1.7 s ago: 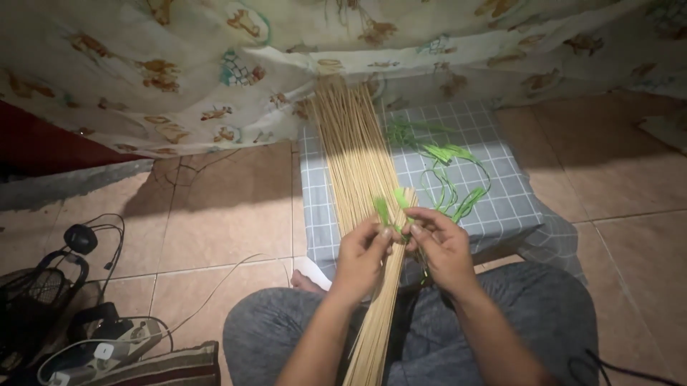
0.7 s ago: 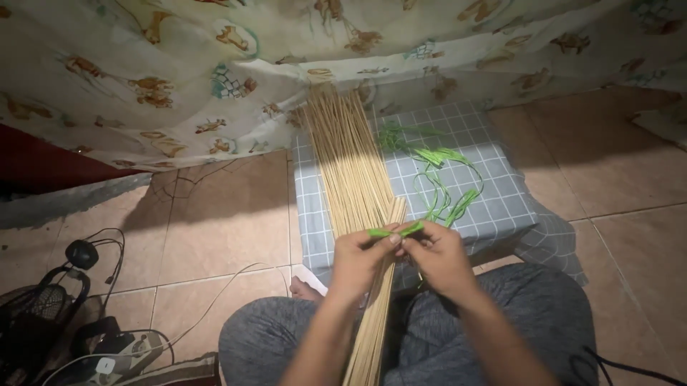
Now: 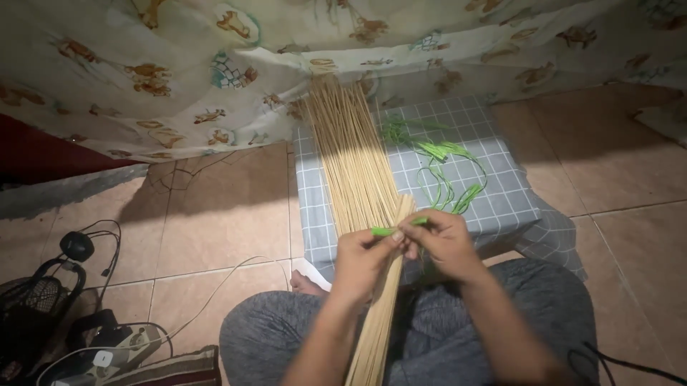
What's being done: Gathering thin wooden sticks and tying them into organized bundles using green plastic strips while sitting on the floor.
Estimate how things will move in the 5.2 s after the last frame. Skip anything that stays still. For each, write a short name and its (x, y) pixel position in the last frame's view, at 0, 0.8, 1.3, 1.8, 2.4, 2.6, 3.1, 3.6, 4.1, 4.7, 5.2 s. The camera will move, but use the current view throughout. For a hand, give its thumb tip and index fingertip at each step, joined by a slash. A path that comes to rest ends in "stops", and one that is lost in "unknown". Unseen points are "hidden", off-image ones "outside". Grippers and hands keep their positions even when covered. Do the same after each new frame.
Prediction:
bundle of thin wooden sticks: (380, 308) (383, 300) (374, 301) (377, 304) (443, 238) (558, 159) (493, 147) (483, 154) stops
green plastic strip: (395, 229) (396, 236) (389, 237) (391, 238) (551, 244) (596, 246) (506, 198) (504, 210) stops
left hand: (416, 235)/(414, 235) (390, 225)/(385, 252) (372, 227)/(377, 236) (370, 225)/(375, 236) (322, 231)/(318, 212) (279, 216)/(282, 212) (342, 223)/(322, 218) (354, 195)/(336, 197) (358, 196)/(340, 193) (345, 188)/(326, 180) (347, 188)/(331, 180)
right hand: (403, 226)/(400, 225) (393, 256)/(402, 224) (425, 248)/(417, 243) (427, 254)/(415, 224) (561, 209)/(555, 199) (591, 239)/(604, 219) (494, 200)/(511, 177) (488, 206)/(504, 186) (481, 199)/(498, 186) (485, 201)/(499, 187) (488, 204)/(499, 185)

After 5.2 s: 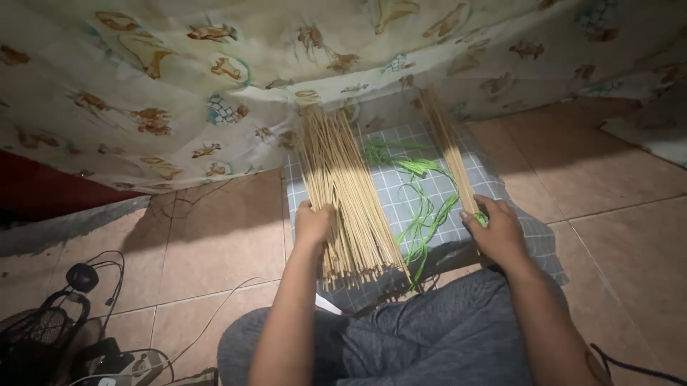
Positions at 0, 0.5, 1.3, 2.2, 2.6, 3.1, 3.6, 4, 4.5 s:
bundle of thin wooden sticks: (318, 193) (320, 196) (313, 207) (326, 181) (335, 159) (260, 133) (297, 137) (388, 150) (299, 137)
left hand: (333, 210)/(319, 204) (339, 211)/(329, 208) (333, 220)/(334, 220) (348, 233)/(345, 225) (346, 231)/(337, 233) (319, 201)/(318, 210) (337, 206)/(320, 205) (372, 234)/(355, 236) (337, 203)/(334, 221)
right hand: (466, 218)/(475, 199) (467, 218)/(476, 199) (464, 215)/(481, 196) (345, 221)/(346, 202) (341, 223)/(340, 217) (417, 213)/(414, 206) (438, 228)/(437, 219) (325, 212)/(322, 211) (402, 191)/(399, 172)

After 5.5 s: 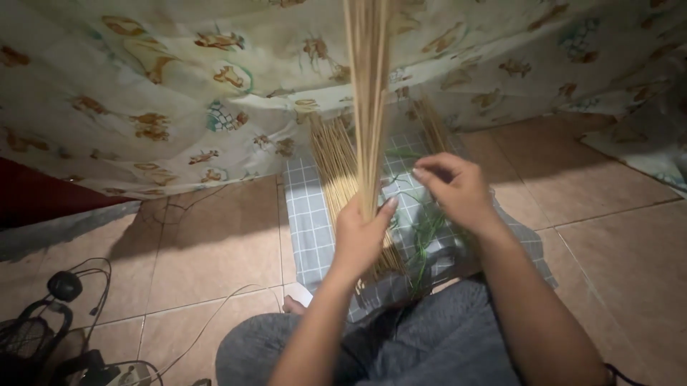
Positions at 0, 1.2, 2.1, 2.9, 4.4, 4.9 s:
bundle of thin wooden sticks: (368, 123) (234, 174) (268, 159) (273, 151) (252, 282) (248, 318)
green plastic strip: (406, 166) (316, 240) (339, 264) (418, 220) (371, 263) (379, 222)
left hand: (395, 200)/(387, 207) (264, 239)/(269, 250) (298, 260)/(295, 254) (309, 213)/(310, 228) (365, 310)/(351, 300) (381, 320)/(369, 260)

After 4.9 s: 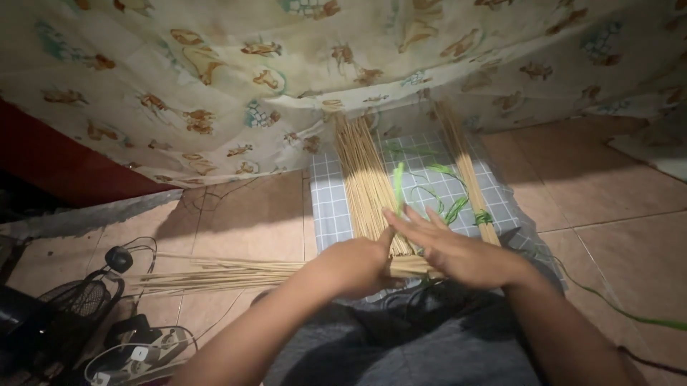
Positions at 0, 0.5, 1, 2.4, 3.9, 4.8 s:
bundle of thin wooden sticks: (284, 273) (306, 279) (297, 286) (347, 207) (390, 240) (294, 285)
green plastic strip: (399, 204) (392, 208) (408, 211) (348, 190) (382, 225) (381, 247)
left hand: (395, 285)/(389, 237) (415, 282)/(411, 264) (404, 271)/(402, 260) (348, 220)/(357, 222) (390, 257)/(389, 258) (362, 252)/(360, 254)
right hand: (436, 246)/(389, 215) (420, 254)/(390, 228) (432, 255)/(423, 246) (414, 281)/(399, 262) (418, 279)/(412, 263) (402, 261)/(395, 265)

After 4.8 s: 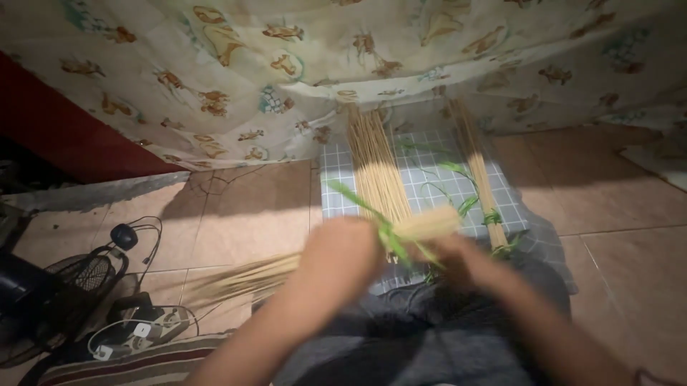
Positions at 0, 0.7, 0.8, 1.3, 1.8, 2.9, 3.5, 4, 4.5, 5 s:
bundle of thin wooden sticks: (301, 265) (305, 278) (284, 274) (316, 282) (276, 285) (273, 284) (280, 288) (279, 302) (303, 331) (374, 330)
green plastic strip: (389, 234) (417, 263) (396, 240) (429, 280) (416, 270) (382, 236) (388, 240) (395, 251) (418, 300) (410, 253)
left hand: (370, 237)/(368, 239) (388, 253)/(383, 256) (369, 234)/(365, 241) (402, 271)/(395, 267) (386, 267)/(378, 267) (362, 245)/(356, 247) (367, 253)/(365, 253) (378, 272)/(377, 268) (408, 316)/(396, 314) (402, 250)/(411, 257)
right hand: (408, 250)/(401, 253) (414, 220)/(420, 230) (408, 275)/(407, 277) (428, 224)/(427, 225) (450, 265)/(436, 254) (428, 337)/(417, 324) (421, 322)/(411, 316) (429, 291)/(431, 281) (413, 267)/(406, 267) (421, 264)/(414, 268)

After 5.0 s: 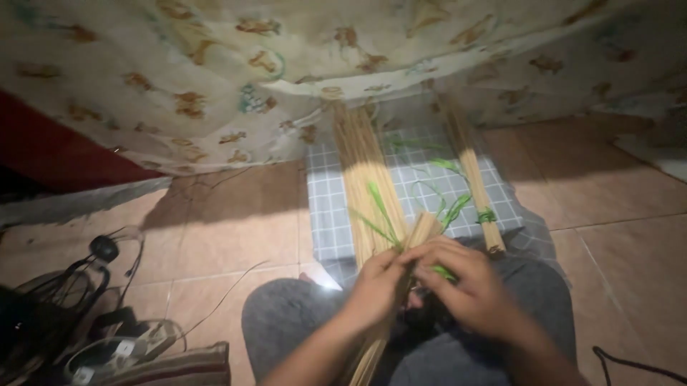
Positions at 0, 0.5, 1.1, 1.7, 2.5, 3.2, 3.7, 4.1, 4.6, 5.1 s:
bundle of thin wooden sticks: (374, 345) (381, 291) (377, 303) (379, 279) (378, 283) (380, 291) (379, 287) stops
green plastic strip: (410, 261) (394, 220) (393, 221) (403, 226) (405, 229) (409, 219) (401, 225) (402, 224) (399, 226) (393, 227)
left hand: (402, 256)/(412, 263) (389, 204)/(395, 208) (402, 217)/(404, 198) (404, 203)/(401, 195) (391, 212)/(400, 220) (402, 222)/(403, 216) (397, 229)/(402, 226) (398, 226)/(402, 228) (399, 223)/(400, 225) (381, 216)/(381, 216)
right hand: (423, 274)/(415, 278) (417, 209)/(405, 206) (392, 215)/(388, 221) (402, 224)/(394, 224) (394, 224)/(390, 221) (406, 214)/(411, 201) (410, 226)/(425, 207) (410, 225)/(408, 222) (407, 219)/(407, 224) (422, 227)/(431, 251)

